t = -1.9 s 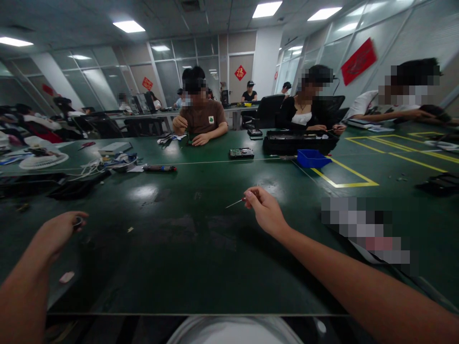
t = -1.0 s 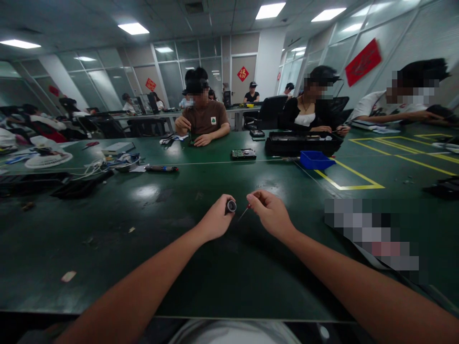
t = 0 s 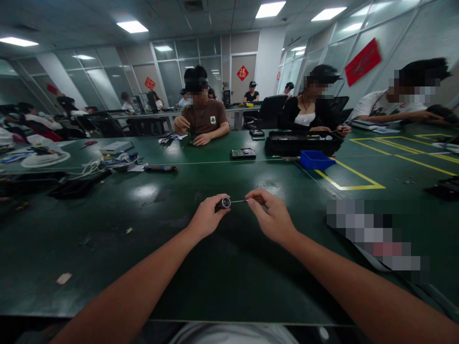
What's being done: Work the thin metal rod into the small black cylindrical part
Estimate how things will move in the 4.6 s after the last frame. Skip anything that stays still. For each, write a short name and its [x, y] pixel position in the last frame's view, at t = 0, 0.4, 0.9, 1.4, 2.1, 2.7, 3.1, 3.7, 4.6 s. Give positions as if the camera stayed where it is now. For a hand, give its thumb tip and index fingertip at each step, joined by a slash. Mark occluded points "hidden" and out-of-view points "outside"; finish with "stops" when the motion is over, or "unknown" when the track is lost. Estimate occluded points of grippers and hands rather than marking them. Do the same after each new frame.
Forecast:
right hand: [249, 199]/[245, 199] [251, 196]/[245, 194] [255, 188]/[252, 191] [259, 184]/[256, 190] [253, 192]/[249, 194] [252, 193]/[249, 199] [255, 192]/[248, 197] [259, 183]/[256, 191] [252, 195]/[250, 197]

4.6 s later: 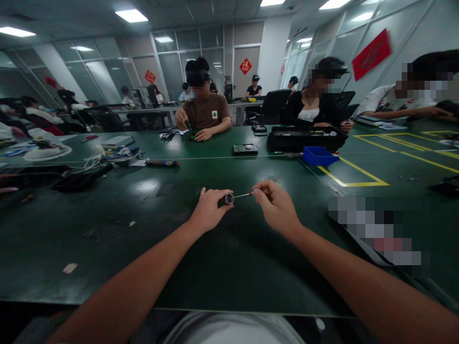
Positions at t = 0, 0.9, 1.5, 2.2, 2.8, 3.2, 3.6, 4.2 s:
right hand: [255, 189]/[253, 192] [253, 185]/[252, 188] [261, 182]/[258, 186] [254, 190]/[251, 191] [255, 190]/[252, 192] [258, 180]/[257, 189] [260, 181]/[257, 186] [253, 191]/[250, 194]

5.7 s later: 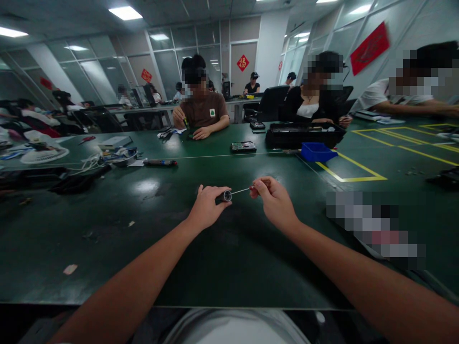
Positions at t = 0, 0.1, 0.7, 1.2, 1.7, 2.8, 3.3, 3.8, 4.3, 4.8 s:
right hand: [256, 180]/[253, 185] [255, 181]/[252, 185] [253, 182]/[250, 188] [250, 186]/[247, 192] [258, 177]/[256, 185] [250, 184]/[251, 188] [250, 188]/[246, 189] [255, 179]/[254, 186] stops

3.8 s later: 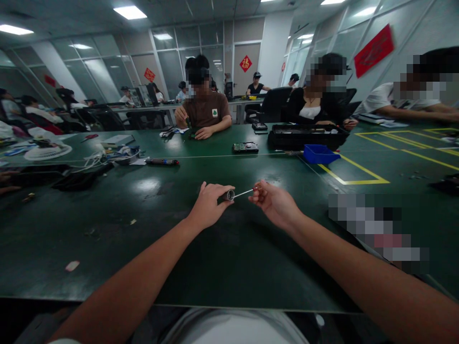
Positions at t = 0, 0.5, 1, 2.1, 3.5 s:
small black part with round silver-rimmed face: [228, 195] [226, 196] [226, 196] [226, 198] [236, 206]
left hand: [230, 202]/[233, 190] [228, 201]/[232, 191] [226, 200]/[231, 190] [229, 204]/[231, 193] [243, 211]/[240, 209]

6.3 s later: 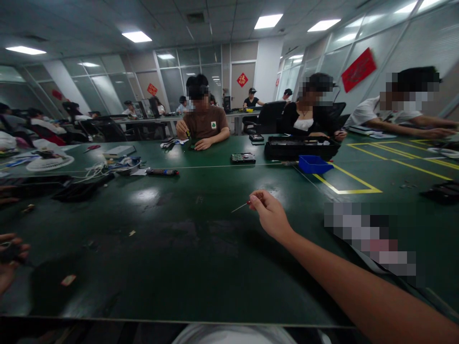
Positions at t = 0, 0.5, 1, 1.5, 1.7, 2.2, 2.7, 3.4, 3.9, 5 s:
small black part with round silver-rimmed face: hidden hidden hidden [174, 195] [212, 195] [221, 205] [225, 208] [227, 208] [227, 210] [225, 206]
thin metal rod with red handle: [245, 204] [245, 204] [244, 206] [249, 202] [248, 217] [243, 204] [246, 201] [243, 205] [246, 206] [247, 201]
right hand: [251, 196]/[248, 200] [251, 196]/[249, 200] [249, 198]/[247, 200] [244, 201]/[246, 204] [242, 204]/[249, 208] [252, 197]/[249, 196] [253, 195]/[251, 195] [246, 205]/[247, 205] [252, 198]/[245, 202] [256, 189]/[254, 197]

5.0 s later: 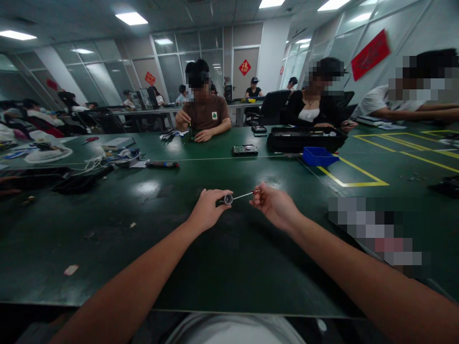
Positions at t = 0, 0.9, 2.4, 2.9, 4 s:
right hand: [258, 181]/[256, 190] [252, 191]/[250, 194] [259, 183]/[258, 187] [256, 185]/[256, 188] [253, 192]/[250, 194]

